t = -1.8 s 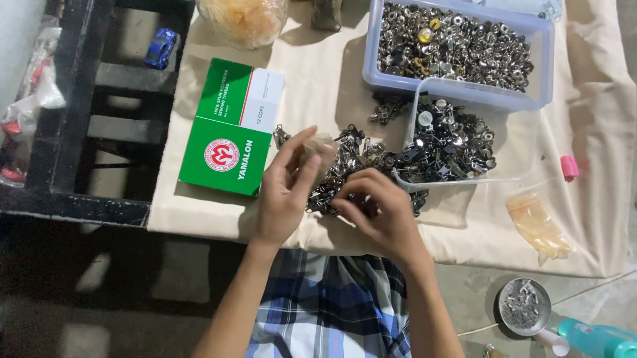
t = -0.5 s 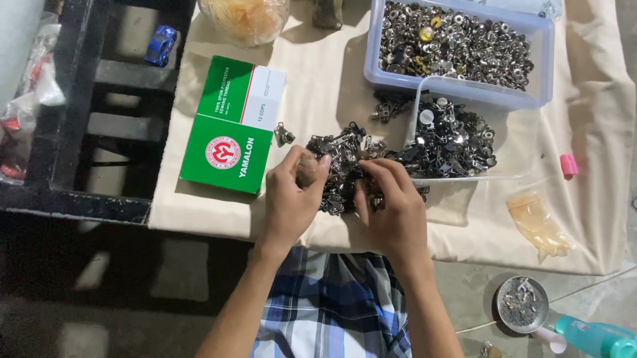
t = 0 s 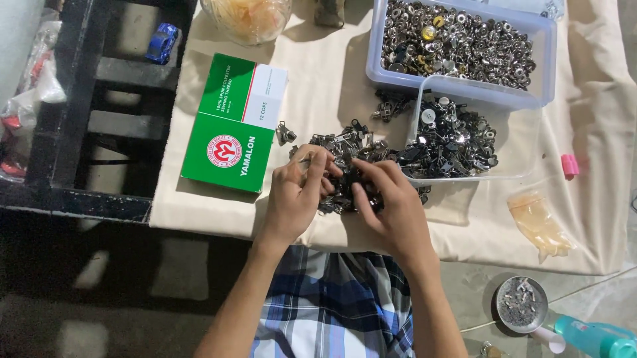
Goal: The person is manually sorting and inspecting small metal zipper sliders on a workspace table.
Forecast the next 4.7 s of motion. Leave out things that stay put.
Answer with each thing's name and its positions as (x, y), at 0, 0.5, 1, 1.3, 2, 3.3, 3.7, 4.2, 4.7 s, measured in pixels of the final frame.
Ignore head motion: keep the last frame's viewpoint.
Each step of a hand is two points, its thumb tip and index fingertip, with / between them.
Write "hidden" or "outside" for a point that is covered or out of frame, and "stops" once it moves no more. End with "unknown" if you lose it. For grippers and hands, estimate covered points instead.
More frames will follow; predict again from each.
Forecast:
small plastic bag filled with zipper sliders: (307, 165) (302, 162) (283, 168) (294, 163) (274, 164) (332, 178) (302, 162) (327, 172) (329, 171)
left hand: (321, 151)/(333, 163) (316, 147)/(321, 172) (284, 149)/(289, 142) (300, 154)/(308, 147) (244, 158)/(271, 137) (351, 192)/(346, 151) (295, 152)/(292, 121) (326, 161)/(332, 153) (334, 178)/(338, 148)
right hand: (356, 183)/(351, 166) (327, 221)/(324, 206) (349, 188)/(345, 188) (372, 182)/(367, 175) (311, 206)/(313, 196) (383, 172)/(381, 144) (368, 170)/(364, 141) (346, 178)/(342, 155) (355, 166)/(348, 156)

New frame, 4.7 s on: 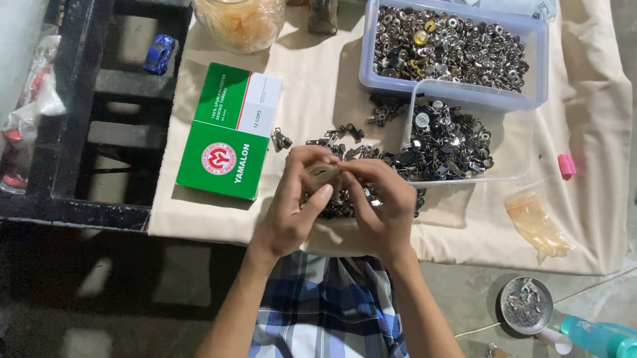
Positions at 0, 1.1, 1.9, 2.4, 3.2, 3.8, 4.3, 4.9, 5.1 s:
small plastic bag filled with zipper sliders: (322, 179) (335, 119) (296, 9) (296, 6) (295, 0) stops
small translucent plastic zip bag: hidden hidden hidden hidden (308, 111) (330, 173) (329, 177) (331, 181) (327, 183)
left hand: (327, 186)/(330, 156) (347, 190)/(300, 127) (339, 185)/(323, 144) (328, 174)/(327, 163) (295, 164)/(305, 143) (309, 168)/(294, 163) (312, 168)/(314, 164) (338, 180)/(345, 169) (343, 188)/(345, 171)
right hand: (347, 173)/(340, 164) (355, 111)/(354, 112) outside outside (358, 75)/(344, 94) (352, 178)/(353, 172) (356, 178)/(360, 173) (351, 186)/(350, 175) (346, 188)/(351, 176)

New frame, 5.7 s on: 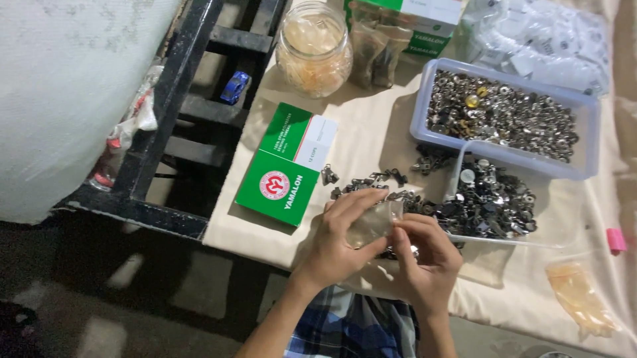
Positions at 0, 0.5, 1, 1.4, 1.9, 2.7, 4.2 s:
small translucent plastic zip bag: (373, 222) (376, 224) (386, 223) (380, 226) (350, 195) (356, 200) (352, 201)
left hand: (387, 240)/(387, 192) (383, 240)/(395, 203) (392, 234)/(394, 213) (391, 231)/(398, 204) (359, 204)/(344, 171) (365, 196)/(365, 179) (362, 206)/(354, 176)
right hand: (396, 231)/(395, 223) (394, 228)/(393, 219) (408, 233)/(405, 226) (393, 243)/(391, 236) (404, 193)/(403, 168) (411, 226)/(410, 210) (397, 223)/(397, 210)

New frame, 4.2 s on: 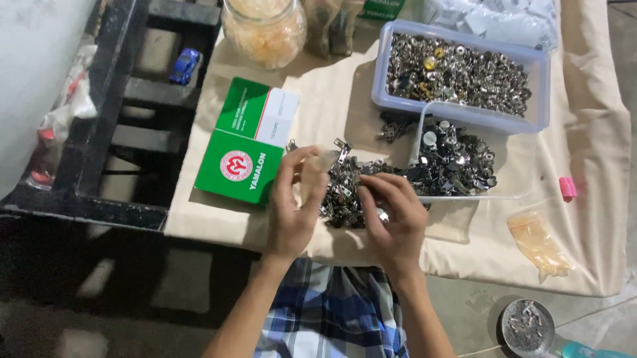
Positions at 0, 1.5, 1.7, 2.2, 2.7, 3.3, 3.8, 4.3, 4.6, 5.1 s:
small translucent plastic zip bag: (315, 172) (338, 189) (340, 193) (318, 170) (338, 182) (326, 189) (324, 189) (332, 198) (331, 197) (347, 192)
left hand: (324, 176)/(314, 147) (363, 205)/(352, 157) (363, 210)/(357, 165) (319, 173)/(326, 149) (360, 205)/(342, 144) (346, 191)/(344, 165) (341, 184)/(341, 165) (346, 201)/(356, 179) (352, 197)/(356, 177) (362, 202)/(360, 165)
right hand: (363, 191)/(362, 178) (383, 207)/(394, 172) (377, 210)/(379, 181) (351, 202)/(358, 183) (361, 200)/(363, 190) (358, 199)/(357, 192) (378, 192)/(367, 188) (358, 198)/(364, 176) (363, 199)/(360, 193) (385, 193)/(375, 179)

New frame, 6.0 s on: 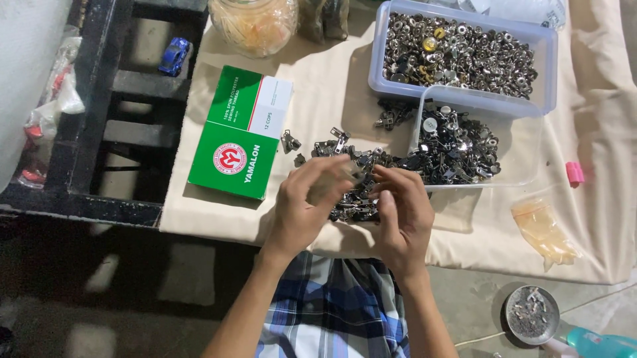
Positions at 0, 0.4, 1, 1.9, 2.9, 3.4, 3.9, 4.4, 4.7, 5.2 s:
small translucent plastic zip bag: (333, 180) (320, 168) (320, 170) (328, 178) (332, 174) (350, 196) (333, 173) (331, 174) (327, 172) (309, 167)
left hand: (355, 185)/(353, 156) (318, 160)/(326, 156) (315, 161)/(320, 169) (341, 173)/(331, 180) (350, 178)/(344, 146) (366, 219)/(367, 168) (348, 176)/(338, 157) (348, 171)/(345, 156) (342, 167)/(341, 154) (319, 160)/(320, 153)
right hand: (387, 188)/(377, 167) (361, 191)/(362, 171) (360, 204)/(367, 181) (359, 207)/(358, 188) (372, 191)/(376, 182) (390, 195)/(383, 187) (409, 212)/(410, 201) (365, 198)/(369, 180) (362, 198)/(359, 183) (400, 203)/(389, 194)

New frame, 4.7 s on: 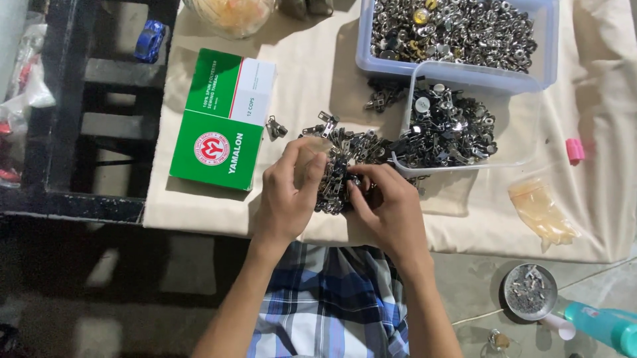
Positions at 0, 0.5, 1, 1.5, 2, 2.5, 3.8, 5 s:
small translucent plastic zip bag: (311, 159) (291, 154) (300, 158) (322, 171) (326, 169) (309, 162) (304, 160) (297, 157)
dark metal zipper slider: hidden hidden hidden (358, 175) (372, 174) (369, 179) hidden hidden
left hand: (326, 153)/(325, 139) (301, 147)/(303, 139) (308, 147)/(316, 148) (350, 181)/(332, 141) (351, 183)/(333, 144) (319, 154)/(324, 134) (324, 154)/(318, 150) (314, 150)/(306, 143)
right hand: (351, 185)/(347, 169) (390, 188)/(379, 179) (365, 202)/(368, 179) (360, 184)/(366, 167) (369, 186)/(377, 166) (365, 189)/(371, 168) (358, 204)/(368, 188) (360, 188)/(359, 174)

